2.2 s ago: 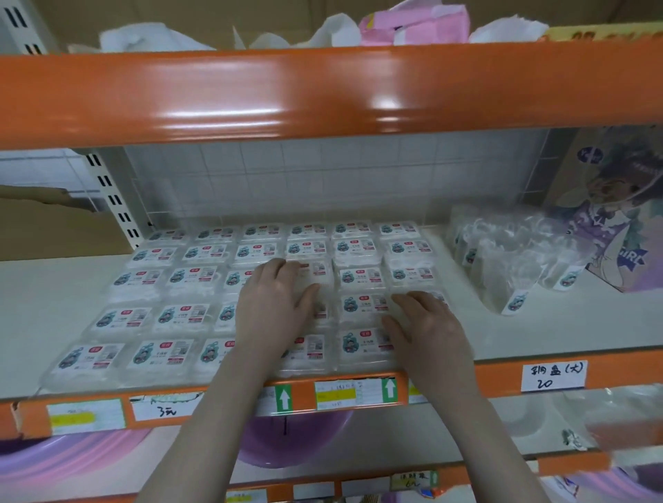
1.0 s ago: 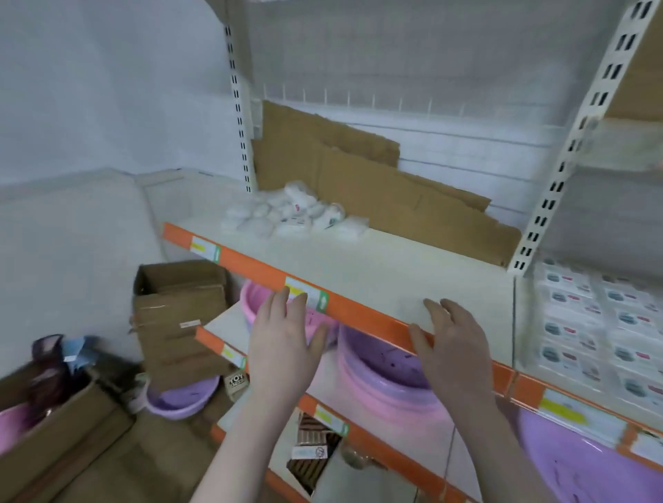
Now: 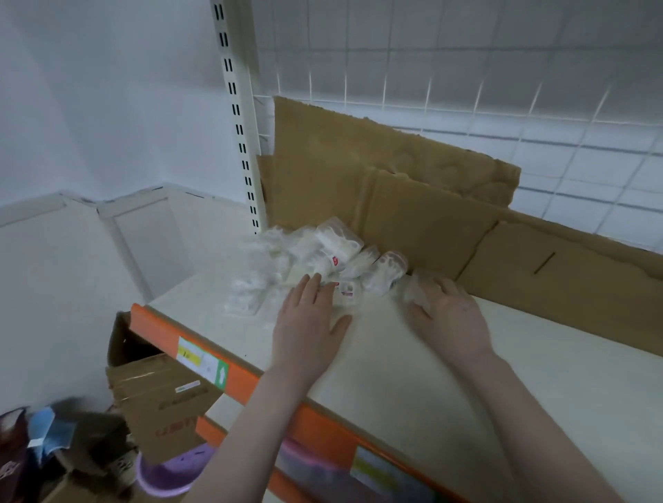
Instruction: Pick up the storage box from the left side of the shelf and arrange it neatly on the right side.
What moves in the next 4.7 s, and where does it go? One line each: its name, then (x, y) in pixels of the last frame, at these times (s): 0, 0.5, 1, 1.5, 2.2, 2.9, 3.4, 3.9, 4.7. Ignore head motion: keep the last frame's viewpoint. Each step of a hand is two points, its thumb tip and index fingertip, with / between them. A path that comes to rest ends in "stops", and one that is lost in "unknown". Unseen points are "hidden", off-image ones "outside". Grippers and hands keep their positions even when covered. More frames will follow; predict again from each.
clear plastic box with label: (340, 291) (341, 297) (354, 322) (360, 329) (369, 378) outside hidden hidden hidden
clear plastic box with label: (416, 290) (429, 303) (440, 332) (440, 333) (511, 459) hidden hidden hidden hidden
left hand: (350, 312)/(334, 275) (368, 316)/(358, 276) (370, 339)/(369, 285) (374, 343)/(373, 300) (383, 407)/(397, 347) outside unknown
right hand: (414, 305)/(421, 286) (419, 335)/(424, 311) (434, 336)/(461, 310) (425, 336)/(450, 321) (481, 480)/(500, 404) unknown

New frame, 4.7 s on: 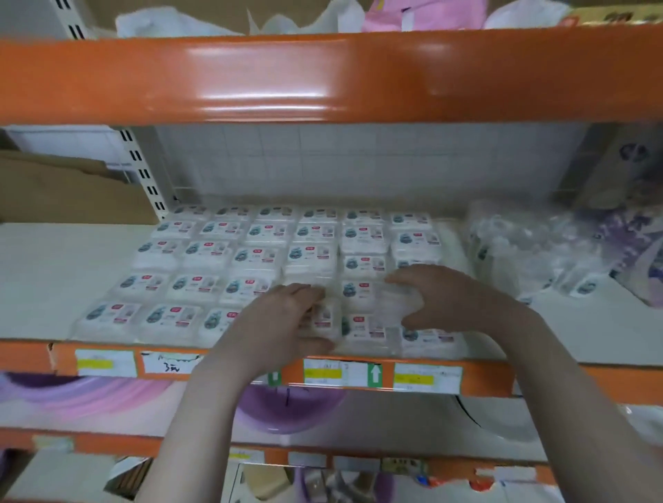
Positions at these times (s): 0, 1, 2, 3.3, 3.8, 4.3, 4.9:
clear plastic box with label: (316, 319) (295, 318) (288, 308) (281, 303) (272, 302) (257, 312) (341, 332)
clear plastic box with label: (399, 304) (377, 279) (390, 297) (367, 273) (363, 259) (358, 262) (363, 259)
left hand: (344, 351)/(334, 287) (319, 341)/(310, 279) (308, 328)/(302, 272) (298, 319)/(296, 266) (287, 322)/(288, 265) (269, 332)/(275, 272) (364, 367)/(344, 313)
right hand: (397, 318)/(378, 269) (380, 282)/(372, 258) (376, 319)/(376, 272) (360, 281)/(359, 253) (354, 268)/(352, 246) (356, 274)/(363, 254) (485, 342)/(495, 314)

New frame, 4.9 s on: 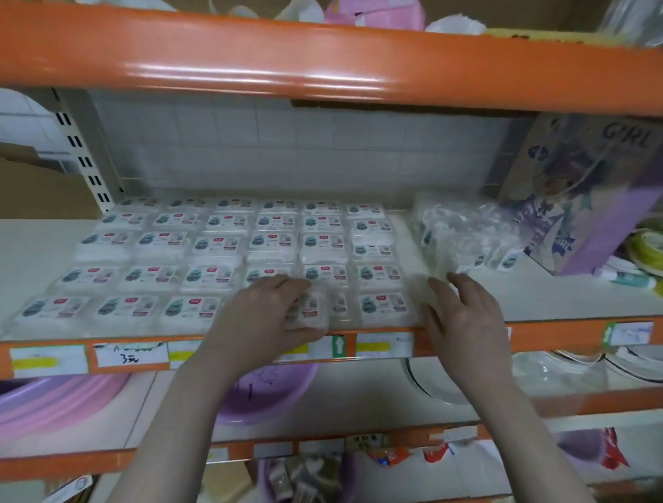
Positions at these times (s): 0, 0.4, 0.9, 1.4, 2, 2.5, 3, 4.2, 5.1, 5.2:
clear plastic box with label: (306, 309) (375, 288) (383, 259) (381, 247) (383, 250) (374, 247) stops
left hand: (330, 334)/(308, 292) (399, 310)/(375, 263) (402, 276)/(386, 238) (398, 261)/(389, 232) (394, 270)/(389, 253) (335, 324)/(305, 303) (0, 459)/outside outside outside outside
right hand: (432, 310)/(439, 284) (467, 313)/(478, 287) (473, 311)/(483, 285) (470, 315)/(479, 287) (483, 319)/(493, 295) (439, 328)/(442, 302) (227, 380)/(242, 344) outside outside outside

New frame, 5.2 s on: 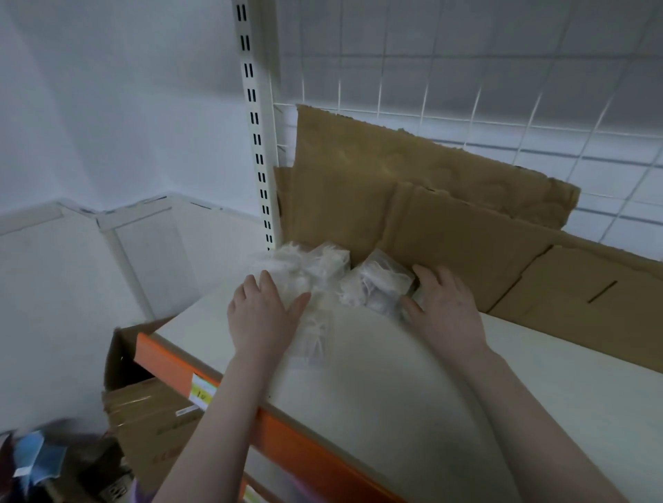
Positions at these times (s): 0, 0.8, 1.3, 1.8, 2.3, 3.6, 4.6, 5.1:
clear plastic box with white contents: hidden (269, 296) (272, 296) (374, 377) outside outside outside outside
clear plastic box with white contents: (385, 275) (378, 271) (398, 282) (576, 445) outside outside outside outside
left hand: (305, 291)/(263, 273) (296, 299)/(271, 278) (295, 305)/(276, 269) (404, 406)/(402, 330) outside outside outside outside
right hand: (405, 299)/(418, 274) (370, 278)/(388, 264) (389, 297)/(409, 266) (555, 476)/(587, 412) outside outside outside outside

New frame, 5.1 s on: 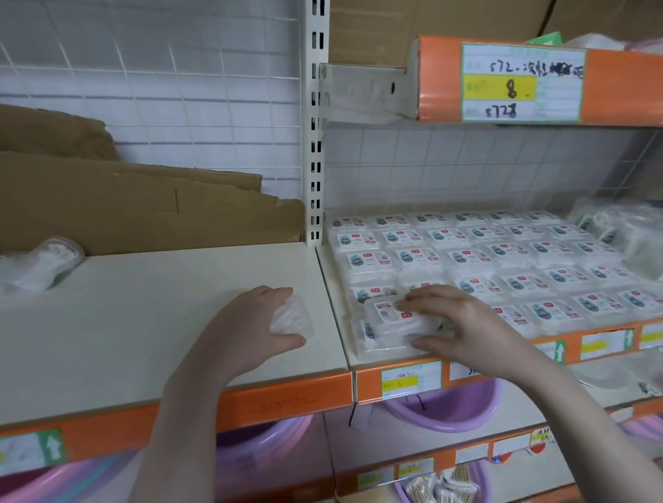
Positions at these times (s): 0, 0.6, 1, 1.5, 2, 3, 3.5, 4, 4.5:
clear plastic box with white contents: (290, 318) (286, 322) (289, 322) (280, 323) (285, 321) (306, 317) (423, 303) (442, 313) (447, 302)
clear plastic box with white contents: (400, 316) (406, 314) (409, 318) (401, 321) (385, 299) (377, 289) stops
left hand: (310, 330)/(298, 277) (305, 333)/(294, 280) (309, 336)/(297, 280) (299, 335)/(287, 283) (305, 335)/(294, 284) (331, 328)/(316, 273) (466, 326)/(433, 267) (486, 339)/(460, 280) (487, 300)/(487, 284)
right hand: (410, 342)/(393, 307) (395, 341)/(404, 294) (424, 348)/(373, 303) (403, 336)/(401, 300) (381, 319)/(385, 289) (443, 304)/(449, 284) (513, 303)/(512, 291) (522, 300)/(512, 296) (525, 300)/(513, 293)

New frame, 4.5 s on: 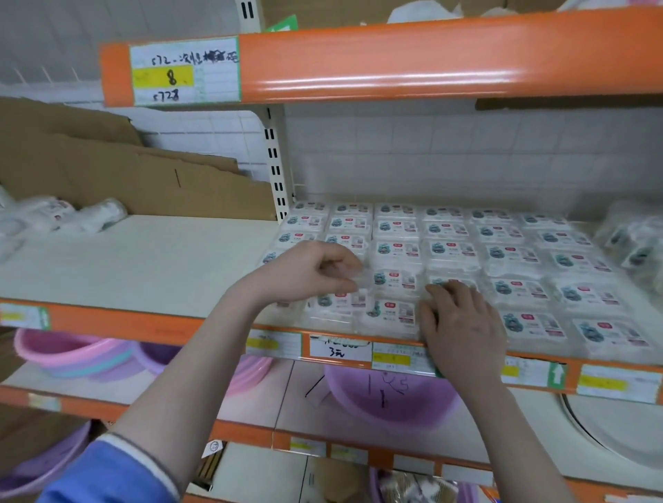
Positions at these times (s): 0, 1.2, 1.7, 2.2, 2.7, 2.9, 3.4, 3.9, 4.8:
clear plastic box with white contents: (337, 285) (343, 272) (343, 269) (344, 270) (338, 267) (338, 267) (338, 267) hidden hidden
left hand: (356, 286)/(363, 271) (345, 282)/(355, 254) (346, 275)/(355, 246) (343, 294)/(334, 271) (289, 304)/(269, 282) (221, 309)/(208, 288) outside outside outside
right hand: (431, 301)/(436, 294) (431, 302)/(432, 298) (426, 303)/(433, 305) (451, 312)/(456, 304) (417, 314)/(428, 302) (354, 311)/(370, 298) (108, 335)/(145, 314) (10, 296)/(44, 276) outside

